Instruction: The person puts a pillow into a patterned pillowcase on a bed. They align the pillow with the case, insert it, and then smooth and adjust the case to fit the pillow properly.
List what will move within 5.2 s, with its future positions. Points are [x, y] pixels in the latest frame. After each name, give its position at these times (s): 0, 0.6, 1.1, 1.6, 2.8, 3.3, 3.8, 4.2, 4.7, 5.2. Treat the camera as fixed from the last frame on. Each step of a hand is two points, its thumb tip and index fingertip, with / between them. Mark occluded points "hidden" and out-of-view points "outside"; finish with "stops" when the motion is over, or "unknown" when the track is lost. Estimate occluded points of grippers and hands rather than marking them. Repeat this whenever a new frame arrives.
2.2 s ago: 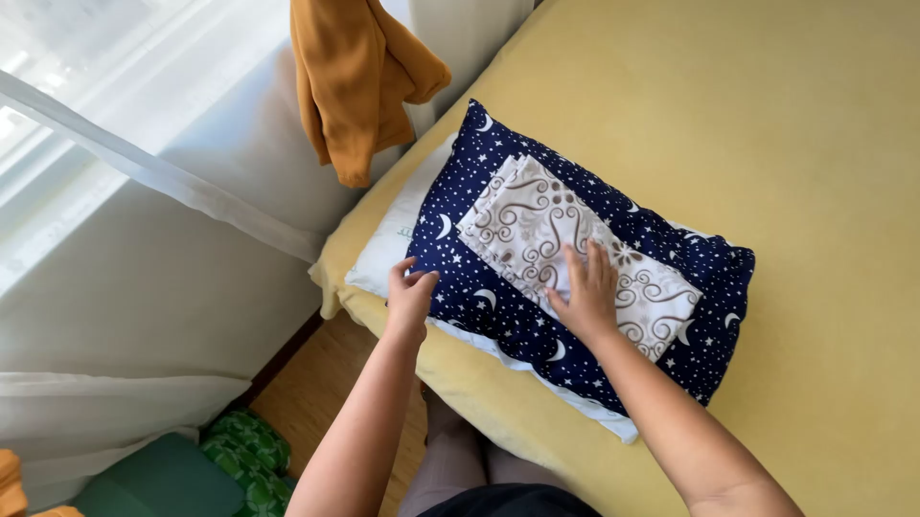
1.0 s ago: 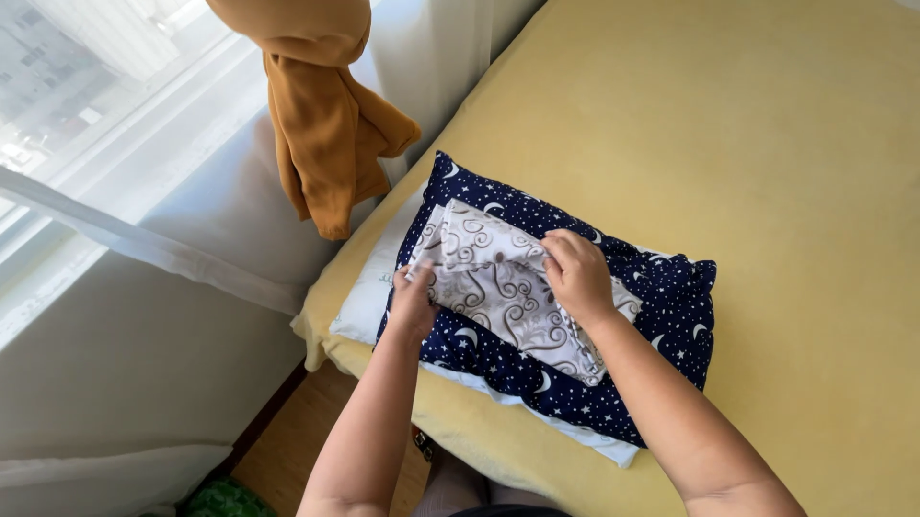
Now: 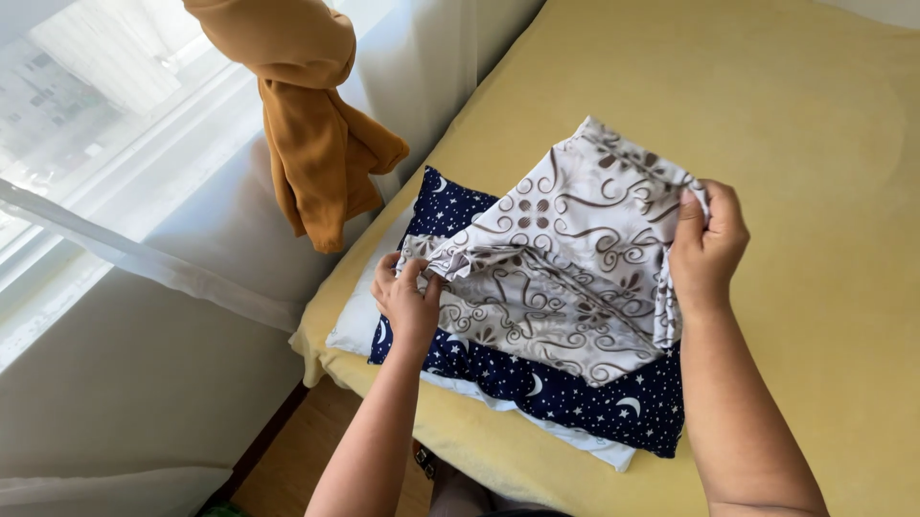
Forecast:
white pillowcase with brown swirls: [575, 251] [552, 295] [542, 298] [557, 282] [747, 225] [703, 221] [720, 228] stops
white pillowcase with brown swirls: [417, 251] [417, 251] [417, 251] [417, 251] [417, 251] [417, 251] [512, 309] [505, 311] [655, 279] [590, 344]
left hand: [434, 280]/[422, 267] [499, 271]/[485, 261] [488, 303]/[493, 269] [348, 281]/[325, 271] [520, 320]/[508, 274] [522, 330]/[530, 295] [518, 317]/[512, 309] [481, 297]/[480, 298] [391, 232]/[411, 220] [464, 322]/[429, 287]
right hand: [680, 194]/[685, 190] [536, 342]/[521, 314] [576, 277]/[566, 279] [764, 270]/[757, 265] [859, 173]/[865, 160] [659, 276]/[713, 239] [546, 314]/[557, 303] [548, 348]/[549, 348] [786, 259]/[799, 250] [682, 318]/[703, 297]

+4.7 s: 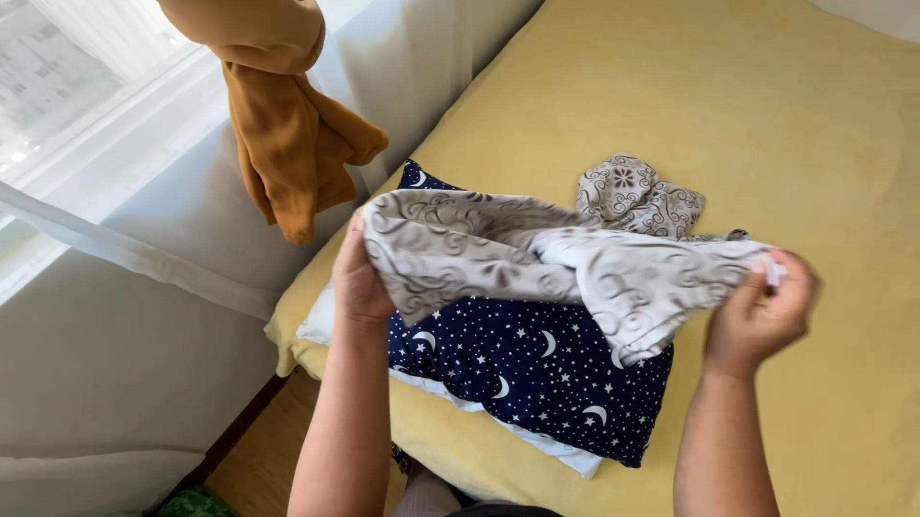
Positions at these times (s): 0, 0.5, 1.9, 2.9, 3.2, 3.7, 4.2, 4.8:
white pillowcase with brown swirls: [553, 266] [528, 337] [430, 316] [446, 341] [482, 315] [494, 312] [445, 307] [445, 304]
left hand: [357, 217]/[378, 206] [434, 314]/[404, 277] [288, 240]/[252, 217] [415, 347]/[449, 304] [379, 278]/[372, 277] [383, 196]/[367, 147] [550, 321]/[537, 317] [467, 301]/[475, 300]
right hand: [753, 269]/[766, 261] [657, 325]/[680, 306] [732, 286]/[742, 283] [526, 320]/[535, 305] [658, 273]/[663, 252] [685, 283]/[696, 274] [554, 324]/[549, 315] [593, 326]/[605, 310]

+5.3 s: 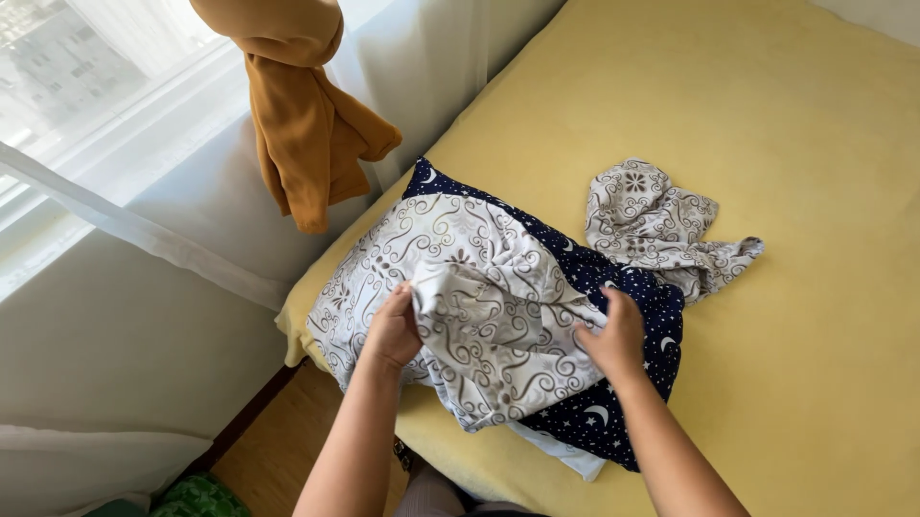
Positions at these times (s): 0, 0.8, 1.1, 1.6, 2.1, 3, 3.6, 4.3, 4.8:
white pillowcase with brown swirls: [460, 309] [463, 326] [450, 322] [466, 314] [515, 274] [495, 290] [405, 294] [409, 309] [402, 269]
left hand: [404, 286]/[413, 284] [424, 328]/[428, 320] [406, 293]/[414, 285] [381, 306]/[394, 306] [414, 325]/[401, 282] [382, 338]/[360, 309] [299, 315]/[303, 293] [327, 364]/[324, 331] [305, 294]/[318, 278]
right hand: [578, 322]/[604, 292] [564, 236]/[562, 232] [538, 294]/[530, 289] [584, 242]/[588, 232] [641, 199]/[629, 205] [613, 217]/[587, 210] [504, 243]/[480, 240] [475, 251]/[467, 238] [513, 272]/[507, 230]

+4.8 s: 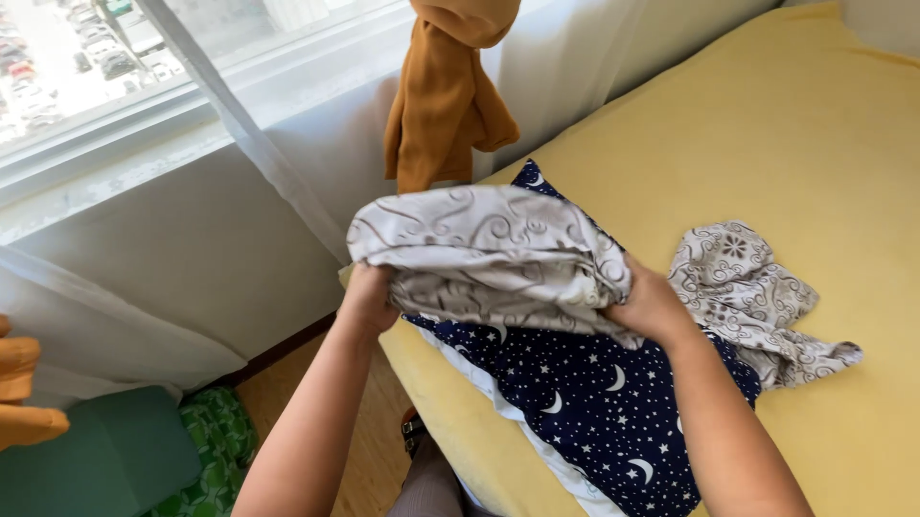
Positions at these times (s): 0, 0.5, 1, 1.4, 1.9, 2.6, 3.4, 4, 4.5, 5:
white pillowcase with brown swirls: [496, 258] [619, 238] [543, 298] [496, 221] [540, 274] [670, 359] [619, 343] [573, 216] [542, 270] [698, 312]
navy pillow with moons and stars: [592, 359] [592, 359] [592, 359] [592, 359] [583, 356] [697, 478] [675, 444] [675, 444] [686, 432] [710, 461]
left hand: [403, 251]/[416, 240] [498, 243]/[500, 224] [477, 324]/[482, 295] [436, 266]/[434, 229] [469, 305]/[468, 278] [607, 319]/[603, 304] [584, 262]/[579, 253] [563, 237]/[578, 223] [587, 275]/[566, 277] [635, 335]/[645, 332]
right hand: [602, 297]/[607, 255] [761, 225]/[729, 202] [657, 253]/[638, 251] [611, 218]/[621, 203] [646, 302]/[641, 293] [759, 429]/[760, 420] [715, 390]/[709, 390] [642, 352]/[696, 298] [670, 385]/[669, 357] [704, 341]/[712, 319]

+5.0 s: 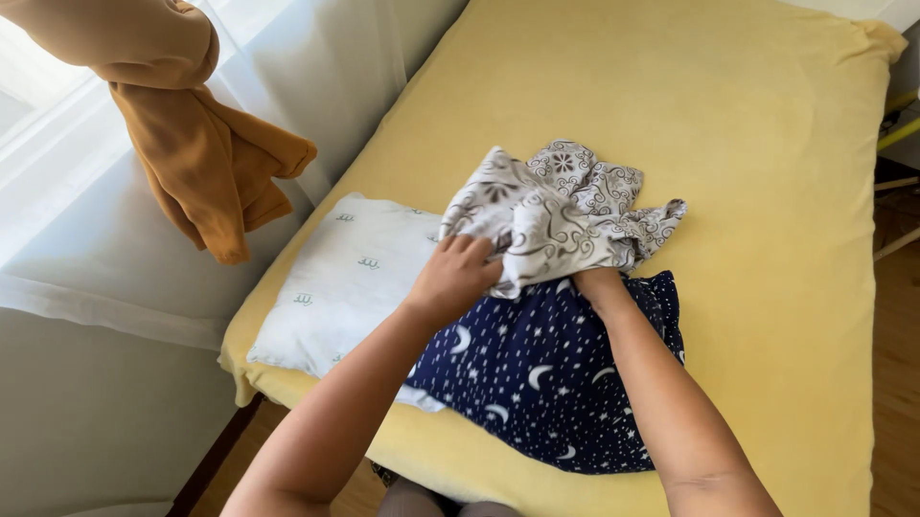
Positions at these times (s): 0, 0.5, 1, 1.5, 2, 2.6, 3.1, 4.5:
white pillowcase with brown swirls: [529, 227] [545, 235] [543, 234] [509, 243] [459, 231] [451, 235] [463, 250] [427, 276]
navy pillow with moons and stars: [553, 359] [550, 354] [513, 339] [507, 346] [523, 328] [541, 321] [553, 309] [519, 322]
left hand: [484, 275]/[492, 268] [401, 269]/[397, 249] [414, 306]/[409, 277] [431, 331]/[419, 293] [449, 287]/[448, 265] [444, 321]/[437, 278] [468, 339]/[479, 308] [437, 318]/[420, 283]
right hand: [549, 247]/[550, 225] [631, 213]/[621, 200] [594, 214]/[596, 201] [576, 245]/[589, 234] [438, 368]/[459, 293] [515, 298]/[534, 267] [477, 278]/[495, 263] [507, 255]/[541, 215]

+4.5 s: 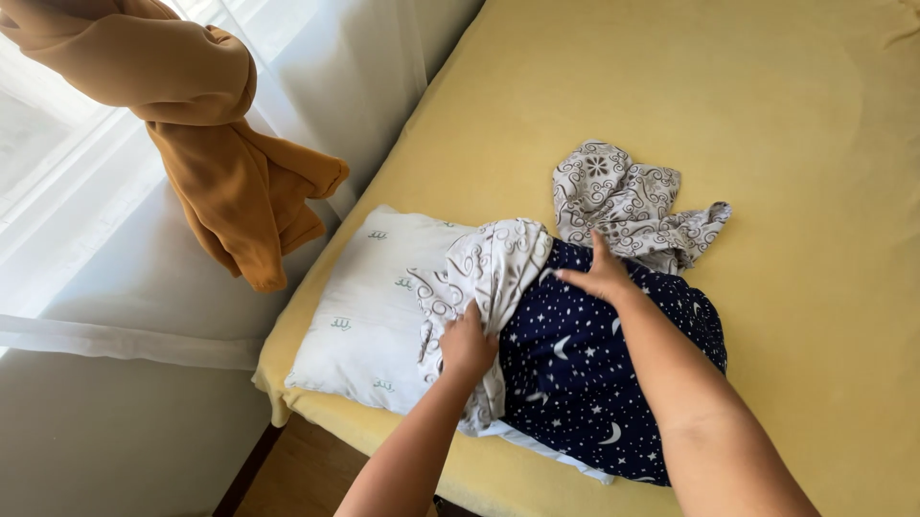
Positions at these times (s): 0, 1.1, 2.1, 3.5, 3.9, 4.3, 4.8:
white pillowcase with brown swirls: [477, 294] [471, 314] [523, 320] [482, 332] [502, 342] [520, 353] [561, 267]
navy pillow with moons and stars: [597, 352] [606, 389] [608, 384] [600, 385] [599, 384] [614, 393] [601, 365]
left hand: [489, 338]/[469, 301] [498, 282]/[501, 272] [460, 293]/[449, 268] [571, 378]/[569, 337] [478, 329]/[466, 304] [497, 324]/[469, 298] [526, 222]/[492, 169]
right hand: [558, 270]/[592, 226] [524, 345]/[535, 295] [574, 309]/[570, 291] [567, 283]/[574, 265] [578, 300]/[571, 289] [593, 374]/[594, 301] [654, 309]/[641, 300]

